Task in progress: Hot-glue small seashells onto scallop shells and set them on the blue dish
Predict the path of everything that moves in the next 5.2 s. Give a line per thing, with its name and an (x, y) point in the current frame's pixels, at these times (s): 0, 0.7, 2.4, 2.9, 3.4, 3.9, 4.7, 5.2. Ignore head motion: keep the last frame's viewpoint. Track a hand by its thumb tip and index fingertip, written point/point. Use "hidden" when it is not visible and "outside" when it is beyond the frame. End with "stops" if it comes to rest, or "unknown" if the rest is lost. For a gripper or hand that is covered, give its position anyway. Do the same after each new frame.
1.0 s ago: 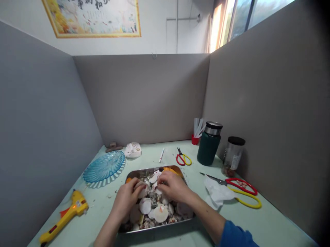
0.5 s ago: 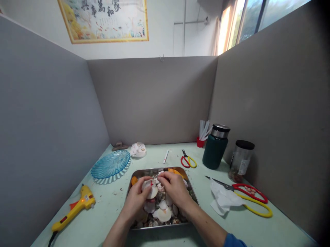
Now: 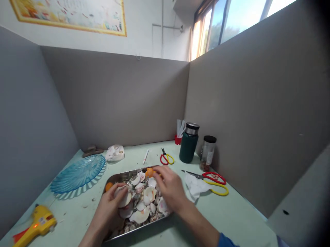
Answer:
white paper tissue: (195, 185) (153, 163) (159, 161) stops
right hand: (156, 173)/(152, 170) (154, 166)/(152, 164) (158, 172)/(157, 174) (121, 192)/(126, 188) (128, 190)/(129, 187) (131, 184)/(131, 192) (129, 188)/(131, 197) (130, 189)/(132, 197)

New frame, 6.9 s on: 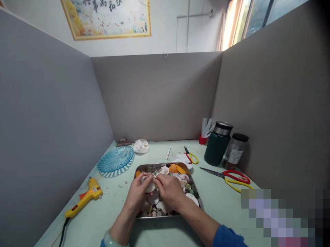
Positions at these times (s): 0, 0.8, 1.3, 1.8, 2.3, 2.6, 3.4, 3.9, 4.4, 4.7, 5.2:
right hand: (155, 180)/(157, 185) (156, 177)/(160, 186) (154, 178)/(156, 185) (153, 180)/(155, 186) (154, 181)/(155, 187) (154, 182)/(155, 187) (156, 179)/(158, 186) (155, 181)/(158, 186) (156, 181)/(159, 187) (157, 180)/(159, 184) (157, 179)/(157, 178)

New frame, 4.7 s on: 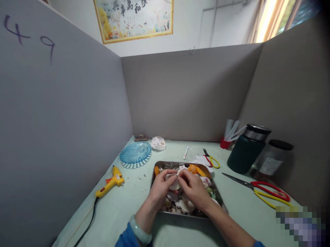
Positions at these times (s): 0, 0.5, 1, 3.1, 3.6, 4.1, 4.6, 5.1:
white paper tissue: (202, 161) (202, 161) (202, 161) hidden hidden (235, 244) (244, 174) (244, 174)

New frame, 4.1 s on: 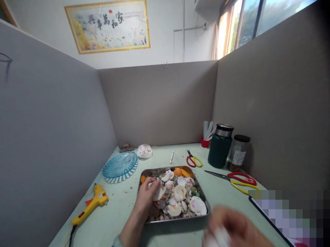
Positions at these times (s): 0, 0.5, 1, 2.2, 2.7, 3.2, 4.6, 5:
white paper tissue: (218, 237) (220, 169) stops
right hand: (206, 201)/(197, 193) (167, 183)/(167, 185) (182, 167)/(182, 171) (212, 165)/(205, 175) unknown

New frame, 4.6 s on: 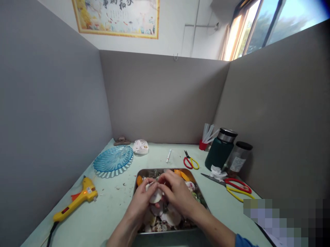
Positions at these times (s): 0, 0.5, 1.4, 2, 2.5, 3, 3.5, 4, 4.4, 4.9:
white scallop shell: (155, 194) (156, 193) (157, 195) (158, 196) (144, 186) (152, 190) (113, 182) (126, 184) (145, 187) (152, 193)
metal tray of seashells: (169, 202) (169, 202) (169, 202) (169, 202) (174, 203) (184, 202) (181, 202) (181, 202) (183, 203) (179, 204)
blue scalloped dish: (113, 161) (113, 161) (113, 161) (113, 161) (113, 161) (113, 161) (113, 159) (121, 177) stops
left hand: (160, 182)/(158, 184) (163, 183)/(158, 183) (161, 181)/(159, 187) (163, 182)/(160, 188) (151, 176)/(147, 178) (154, 176)/(153, 180) (105, 174)/(106, 175) (121, 175)/(122, 177) (145, 177)/(144, 178) (157, 181)/(154, 186)
right hand: (160, 184)/(160, 185) (162, 184)/(165, 188) (162, 185)/(165, 190) (163, 185)/(166, 190) (175, 173)/(175, 174) (192, 177)/(193, 169) (121, 183)/(123, 179) (126, 214)/(128, 212) (199, 173)/(195, 168) (200, 177)/(196, 173)

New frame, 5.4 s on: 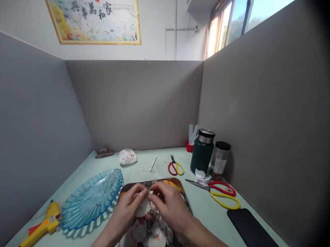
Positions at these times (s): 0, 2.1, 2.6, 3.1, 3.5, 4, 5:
white scallop shell: (143, 207) hidden (129, 201) (132, 204) (131, 200) (131, 200) (133, 202)
right hand: (152, 197)/(149, 195) (222, 230)/(229, 217) (132, 191)/(135, 189) (135, 192)/(139, 193) (138, 189)/(142, 195) stops

